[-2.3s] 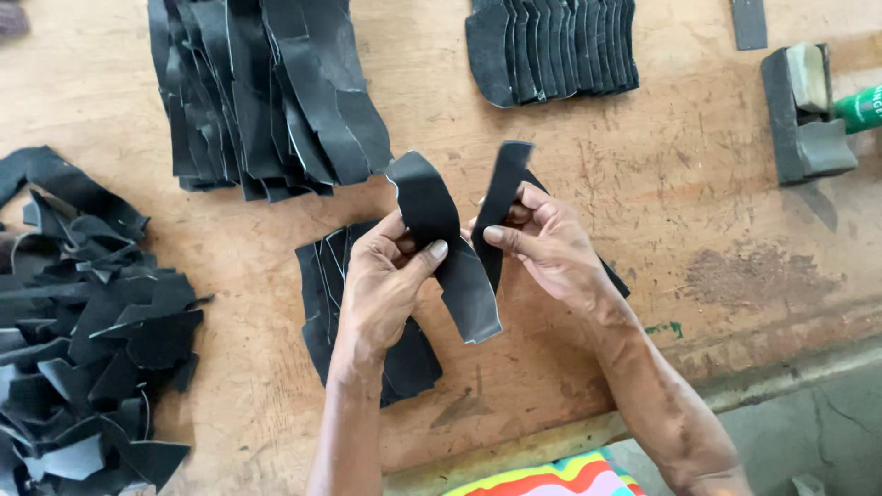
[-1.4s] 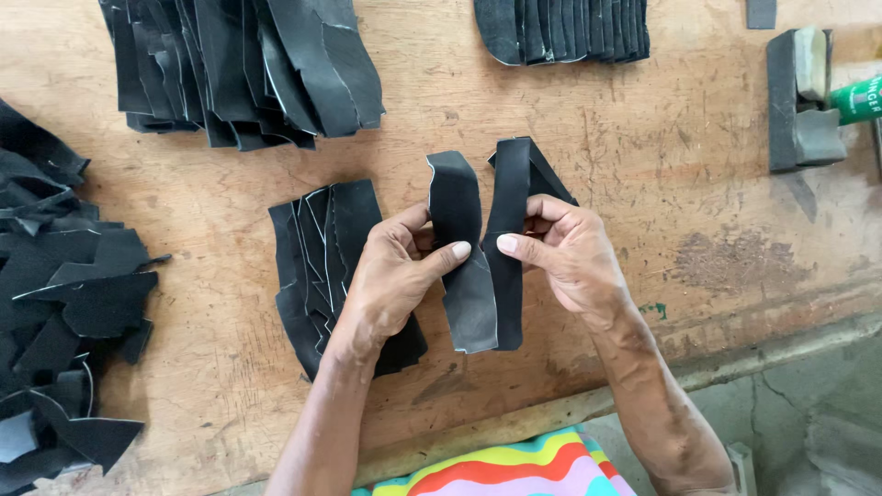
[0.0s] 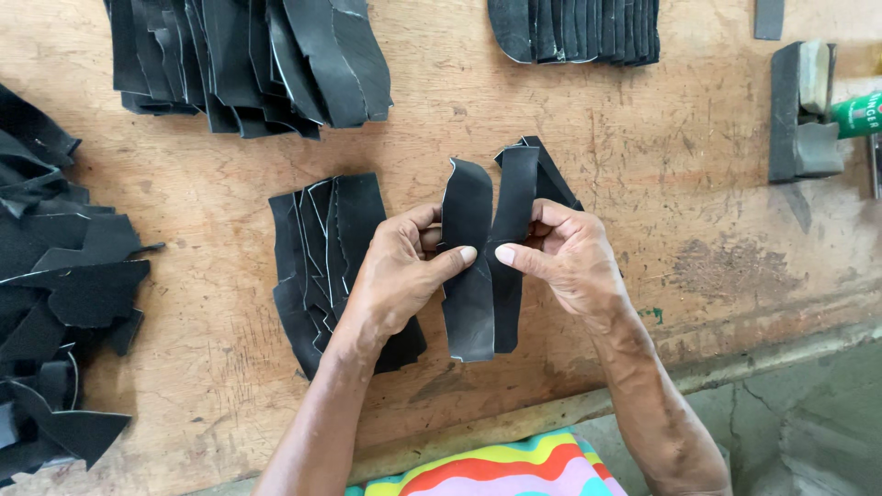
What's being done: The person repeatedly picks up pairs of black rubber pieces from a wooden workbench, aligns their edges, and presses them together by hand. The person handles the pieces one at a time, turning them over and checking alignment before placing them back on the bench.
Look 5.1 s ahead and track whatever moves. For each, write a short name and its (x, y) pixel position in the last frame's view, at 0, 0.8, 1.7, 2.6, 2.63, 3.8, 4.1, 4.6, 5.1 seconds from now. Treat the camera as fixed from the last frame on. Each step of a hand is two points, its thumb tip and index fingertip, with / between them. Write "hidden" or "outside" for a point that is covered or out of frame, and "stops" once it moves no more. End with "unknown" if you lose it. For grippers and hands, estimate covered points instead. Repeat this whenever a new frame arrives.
wide curved black rubber piece: (467, 260) (460, 254) (452, 245) (457, 248) (457, 248) (463, 249) (464, 254) (472, 265) (469, 259)
left hand: (475, 253)/(478, 216) (475, 246)/(477, 212) (467, 234)/(463, 209) (470, 235)/(465, 207) (471, 234)/(466, 206) (476, 232)/(473, 203) (476, 232)/(473, 205) (482, 234)/(483, 203) (484, 228)/(477, 200)
right hand: (504, 255)/(503, 226) (496, 254)/(495, 221) (485, 246)/(487, 225) (494, 239)/(487, 212) (494, 238)/(487, 211) (503, 232)/(495, 226) (501, 234)/(495, 229) (512, 238)/(494, 215) (508, 235)/(502, 225)

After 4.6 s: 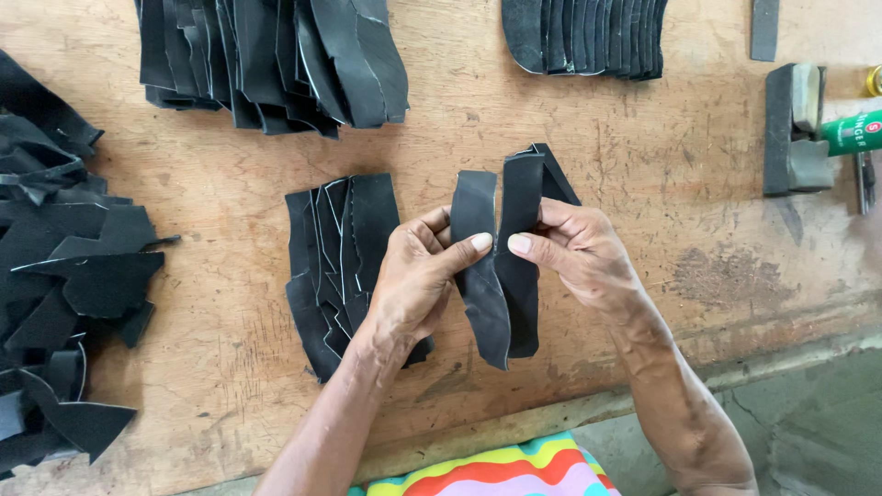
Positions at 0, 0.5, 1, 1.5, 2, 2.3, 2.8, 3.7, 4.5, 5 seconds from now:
wide curved black rubber piece: (477, 269) (475, 262) (484, 276) (478, 276) (479, 281) (476, 283) (475, 282) (477, 290) (474, 294) (473, 285)
narrow black rubber strip: (518, 255) (519, 254) (522, 261) (515, 264) (518, 272) (516, 277) (515, 277) (516, 288) stops
left hand: (488, 238)/(488, 209) (491, 232)/(483, 205) (497, 250)/(495, 223) (491, 249)/(490, 215) (492, 257)/(492, 219) (492, 253)/(495, 215) (495, 252)/(496, 214) (490, 241)/(494, 212) stops
right hand: (516, 243)/(499, 220) (512, 241)/(506, 230) (521, 249)/(520, 252) (511, 259)/(498, 244) (516, 256)/(516, 258) (515, 257)/(502, 248) (513, 257)/(500, 248) (519, 253)/(503, 258) (517, 245)/(501, 241) (514, 246)/(494, 243)

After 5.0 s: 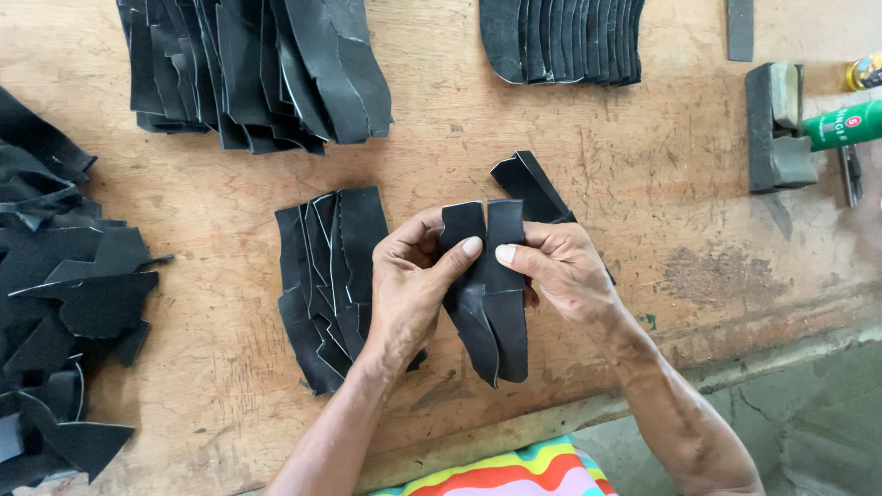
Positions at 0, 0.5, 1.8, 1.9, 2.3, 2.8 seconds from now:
wide curved black rubber piece: (466, 292) (467, 293) (468, 313) (466, 315) stops
narrow black rubber strip: (504, 289) (504, 290) (504, 312) (502, 314) stops
left hand: (476, 244)/(470, 215) (475, 245)/(471, 217) (490, 256)/(489, 227) (487, 254)/(488, 224) (484, 250)/(485, 223) (484, 250)/(476, 214)
right hand: (506, 252)/(486, 249) (502, 252)/(483, 255) (512, 236)/(506, 238) (513, 228)/(508, 240) stops

